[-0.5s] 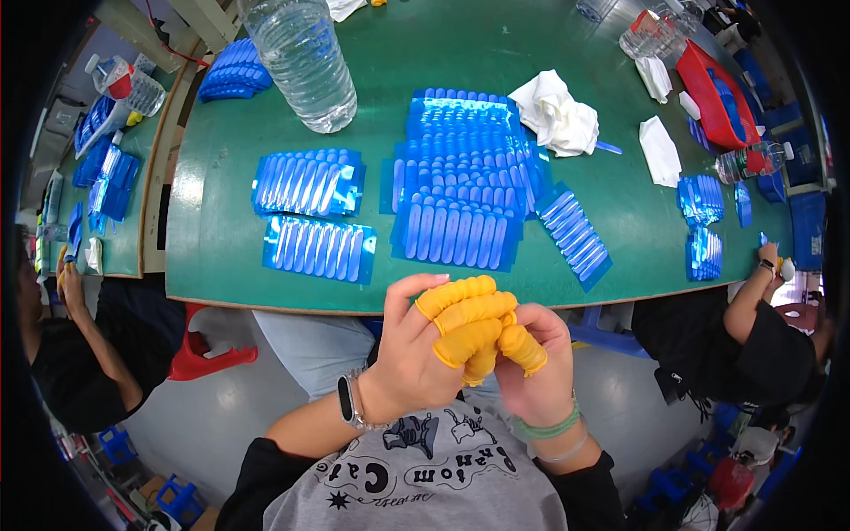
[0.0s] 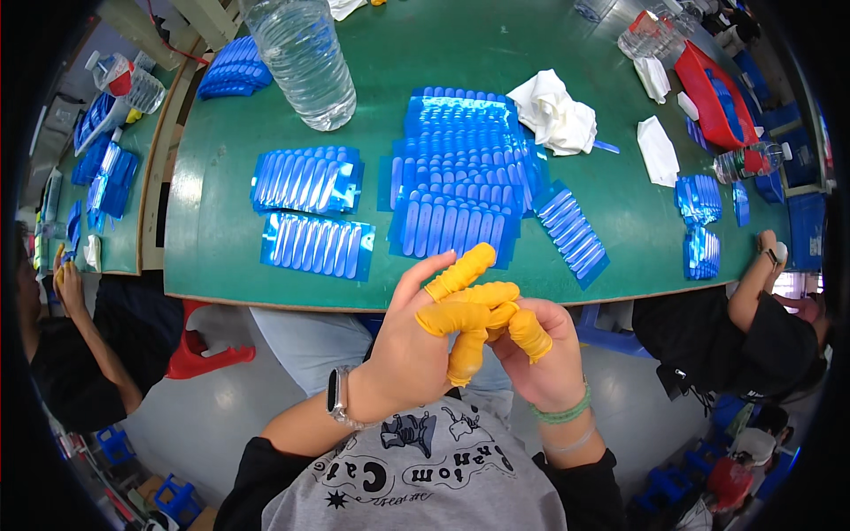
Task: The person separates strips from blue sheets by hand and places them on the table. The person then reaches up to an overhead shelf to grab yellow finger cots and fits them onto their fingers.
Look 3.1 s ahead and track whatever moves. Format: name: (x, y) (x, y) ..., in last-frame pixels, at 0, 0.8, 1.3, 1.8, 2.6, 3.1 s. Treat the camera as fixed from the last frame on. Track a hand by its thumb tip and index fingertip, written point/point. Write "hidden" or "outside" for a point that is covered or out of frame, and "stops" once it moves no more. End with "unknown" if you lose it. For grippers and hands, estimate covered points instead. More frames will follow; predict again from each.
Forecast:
left hand: (481, 331)/(499, 300) (466, 326)/(475, 300) (467, 343)/(462, 330) (456, 368)/(458, 274) (440, 344)/(351, 189) (504, 409)/(388, 206)
right hand: (507, 330)/(498, 308) (513, 328)/(483, 313) (493, 365)/(470, 344) (508, 347)/(438, 330) (554, 404)/(487, 461) (536, 387)/(477, 439)

